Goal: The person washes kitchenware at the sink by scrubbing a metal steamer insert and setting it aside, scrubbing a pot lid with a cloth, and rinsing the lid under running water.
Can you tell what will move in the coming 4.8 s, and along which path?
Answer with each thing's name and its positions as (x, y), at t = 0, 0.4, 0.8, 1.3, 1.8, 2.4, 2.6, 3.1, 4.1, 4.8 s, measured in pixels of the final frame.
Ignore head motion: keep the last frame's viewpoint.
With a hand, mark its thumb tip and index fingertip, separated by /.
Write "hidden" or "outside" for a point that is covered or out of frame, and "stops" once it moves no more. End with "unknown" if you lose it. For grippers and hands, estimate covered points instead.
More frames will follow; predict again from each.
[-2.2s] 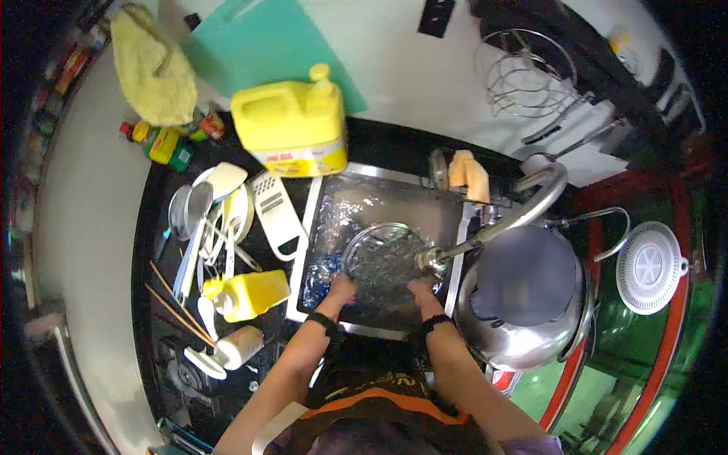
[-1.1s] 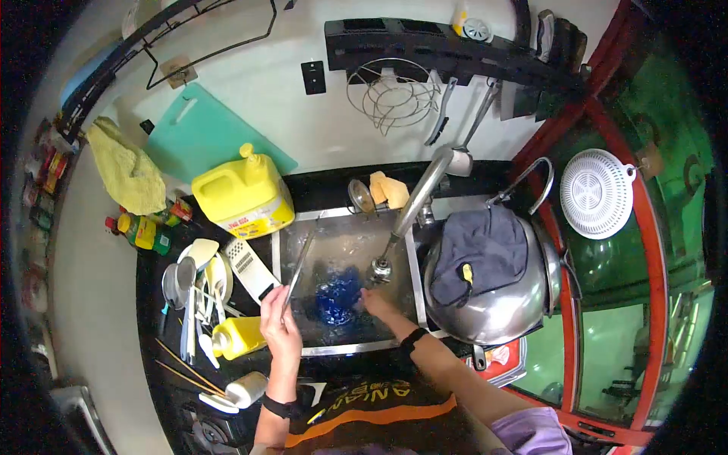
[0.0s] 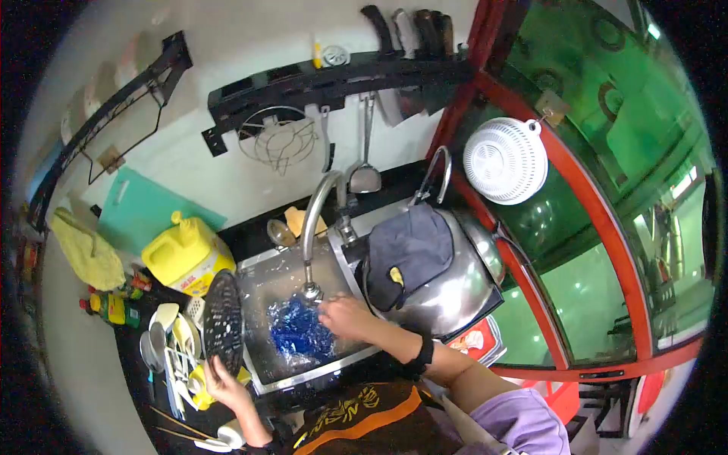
round perforated metal steamer insert: (223, 324) (204, 317) (303, 275) (505, 159) (515, 150) (512, 159) stops
blue and grey cleaning cloth: (299, 328) (299, 328) (299, 328) (299, 328) (299, 328) (299, 328) (299, 328) (299, 328) (299, 328) (307, 358)
left hand: (215, 361)/(215, 358) (202, 375)/(196, 366) (244, 335)/(230, 321) (329, 324)/(330, 312) (316, 325)/(321, 319) (321, 326)/(326, 321) (323, 326)/(327, 322) (294, 334)/(298, 329) outside (269, 348)/(283, 348)
right hand: (324, 318)/(326, 310) (345, 311)/(343, 296) (390, 271)/(380, 238) (558, 169)/(555, 162) (557, 166)/(552, 162) (555, 176)/(550, 173) (553, 179)/(547, 178) (395, 269)/(399, 234) (193, 331)/(197, 330) (291, 354)/(282, 351)

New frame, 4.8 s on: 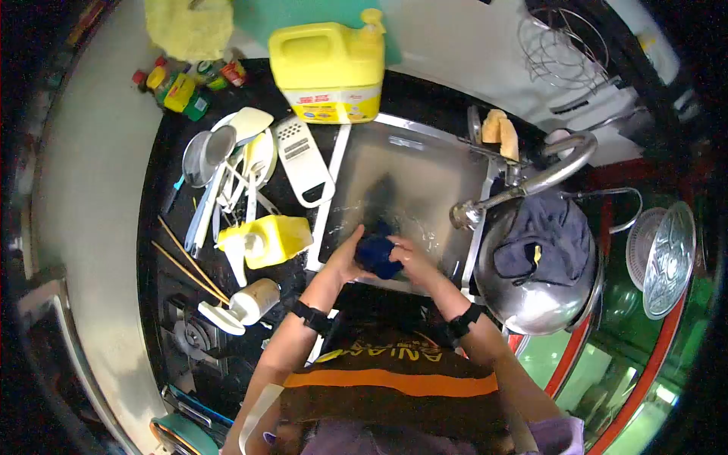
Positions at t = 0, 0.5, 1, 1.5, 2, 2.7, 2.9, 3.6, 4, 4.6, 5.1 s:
blue and grey cleaning cloth: (378, 255) (376, 244) (394, 239) (380, 224) stops
steel pot lid with glass centre and black handle: (594, 284) (594, 284) (599, 303) (603, 319) (596, 361) (405, 238) (399, 235) (370, 233) (373, 230) (369, 227) (364, 233)
left hand: (361, 231)/(374, 238) (376, 232)/(376, 224) (420, 251)/(416, 238) (436, 263)/(435, 258) (435, 286)/(436, 275) (354, 273)/(359, 261) (376, 291)/(362, 256) (340, 263)/(351, 255) (328, 246)/(341, 241) (322, 236)/(337, 238) (316, 251)/(334, 239)
right hand: (390, 257)/(378, 244) (561, 253)/(579, 236) (596, 291)/(605, 290) (604, 338)/(610, 338) (616, 419)/(618, 429) (452, 195)/(470, 205) (422, 188)/(437, 198) (357, 9)/(359, 33) (362, 6)/(364, 27) (354, 195)/(358, 176) (365, 296)/(360, 263)

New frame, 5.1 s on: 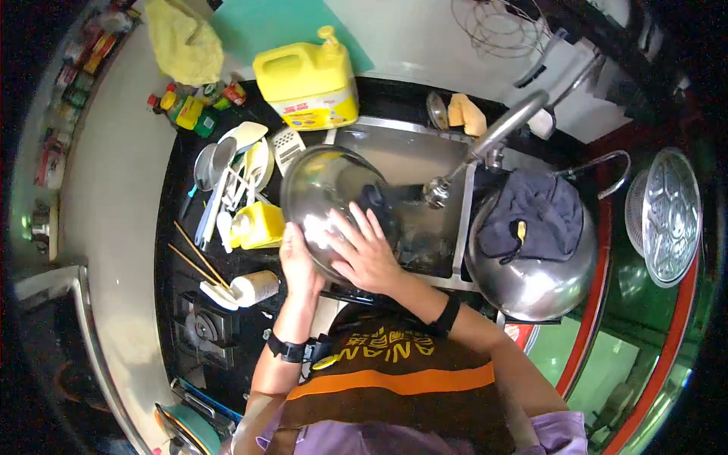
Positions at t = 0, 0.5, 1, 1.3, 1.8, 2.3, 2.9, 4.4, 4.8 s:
blue and grey cleaning cloth: (368, 216) (368, 216) (368, 216) (368, 216) (368, 216) (368, 216) (402, 241) (426, 224) (424, 225)
steel pot lid with glass centre and black handle: (338, 214) (366, 258) (371, 268) (372, 260) (343, 245) (321, 240) stops
small yellow pump bottle: (258, 225) (258, 225) (258, 225) (258, 225) (234, 234) (225, 239) stops
left hand: (291, 225)/(307, 216) (303, 276)/(322, 265) (311, 283)/(320, 281) (302, 248)/(250, 254) (256, 233)/(228, 247) (270, 247)/(250, 259) (365, 274)/(366, 257) (439, 237)/(409, 213) (437, 239)/(415, 211)
right hand: (336, 266)/(326, 233) (411, 245)/(413, 227) (403, 224)/(415, 217) (420, 224)/(418, 228) (396, 223)/(393, 227) (394, 204)/(390, 212) (407, 238)/(407, 231) (419, 214)/(419, 207) (418, 202)/(428, 200)

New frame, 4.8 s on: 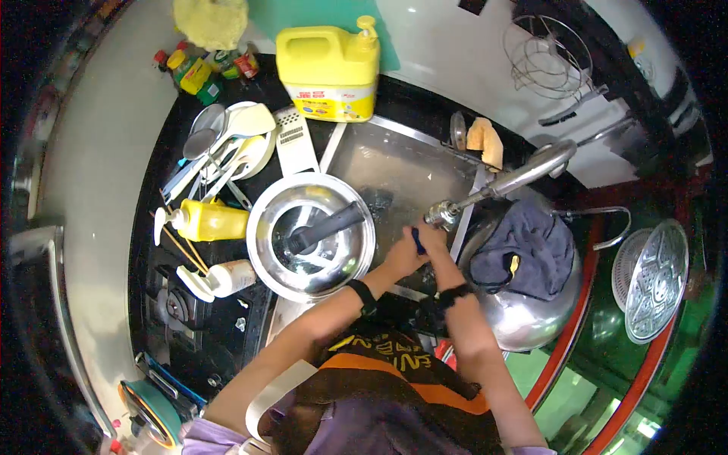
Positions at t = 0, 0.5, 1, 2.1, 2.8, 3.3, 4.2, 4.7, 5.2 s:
blue and grey cleaning cloth: (419, 240) (191, 372) (159, 322) outside outside (120, 423) (177, 335) (145, 399) (166, 385)
steel pot lid with glass centre and black handle: (311, 237) (311, 237) (311, 237) (279, 208) (283, 141) (248, 163) (248, 246) (255, 247) (257, 211)
left hand: (429, 256)/(412, 224) (367, 281)/(374, 266) (260, 277)/(266, 266) (250, 283)/(252, 271) (223, 255)/(243, 238) (195, 261)/(215, 243) (205, 333)/(200, 321) (214, 260)/(213, 253) (227, 261)/(223, 256)
right hand: (417, 216)/(426, 215) (405, 294)/(398, 271) (332, 165)/(286, 178) (261, 309)/(242, 291) (240, 245)/(242, 190) (225, 261)/(219, 208) (258, 113)/(257, 95) (209, 209)/(198, 173) (248, 192)/(265, 145)

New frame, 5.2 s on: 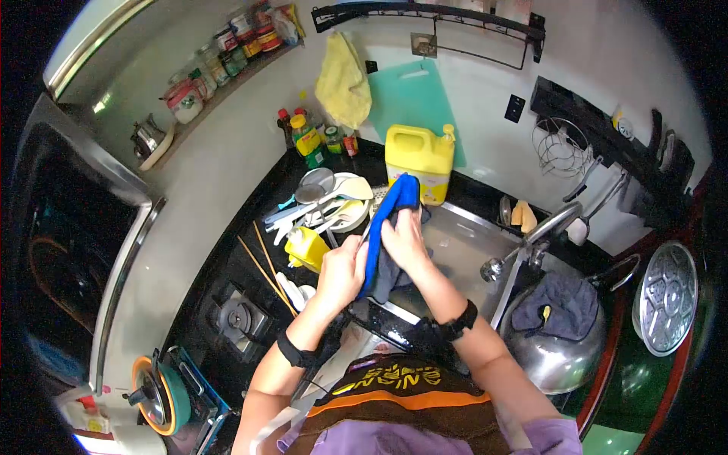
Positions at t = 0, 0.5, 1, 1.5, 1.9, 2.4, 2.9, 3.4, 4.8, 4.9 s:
blue and grey cleaning cloth: (389, 227) (391, 233) (443, 240) (426, 264) (419, 248) (412, 253) (412, 247) (434, 240) (467, 255) (466, 250)
steel pot lid with glass centre and black handle: (377, 233) (378, 228) (368, 239) (362, 207) (378, 198) (388, 217) (388, 218) (397, 258) (404, 254) (401, 243)
left hand: (367, 244)/(361, 244) (366, 255)/(361, 255) (308, 241)/(314, 239) (306, 203)/(318, 204) (340, 228)/(349, 221) (355, 235)/(364, 233) (357, 238)/(369, 239) (338, 235)/(350, 239) (419, 260)/(417, 252) (410, 241)/(408, 235)
right hand: (385, 213)/(403, 188) (392, 205)/(400, 193) (415, 246)/(432, 191) (430, 229)/(426, 224) (410, 247)/(416, 235) (381, 267)/(383, 242) (393, 259)/(407, 228) (431, 232)/(425, 214) (454, 217)/(449, 222) (457, 219)/(452, 223)

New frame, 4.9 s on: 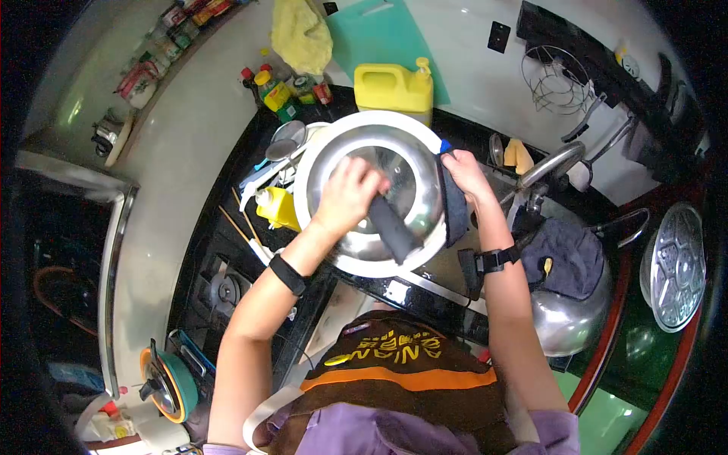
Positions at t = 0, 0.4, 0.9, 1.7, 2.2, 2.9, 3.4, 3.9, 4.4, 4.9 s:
blue and grey cleaning cloth: (452, 196) (438, 219) (423, 239) (450, 181) (386, 222) (422, 214) (384, 198) (380, 193) (422, 200) (418, 159)
steel pot lid with glass centre and black handle: (373, 193) (399, 150) (369, 186) (370, 192) (404, 203) (390, 180) (408, 193) (404, 196) (388, 198) (402, 219)
left hand: (380, 190)/(376, 184) (365, 146)/(356, 138) (330, 177)/(358, 186) (352, 243)/(350, 232) (380, 250)/(382, 236) (365, 244)/(369, 213) (379, 249)/(378, 228) (374, 249)/(375, 230) (363, 247)/(359, 226) (372, 266)/(376, 235)
right hand: (439, 160)/(434, 166) (445, 196)/(446, 188) (403, 250)/(408, 237) (473, 173)/(460, 172) (383, 238)/(372, 213) (415, 224)/(411, 215) (383, 208)/(381, 193) (380, 202)/(375, 187) (419, 221)/(423, 201) (423, 157)/(424, 146)

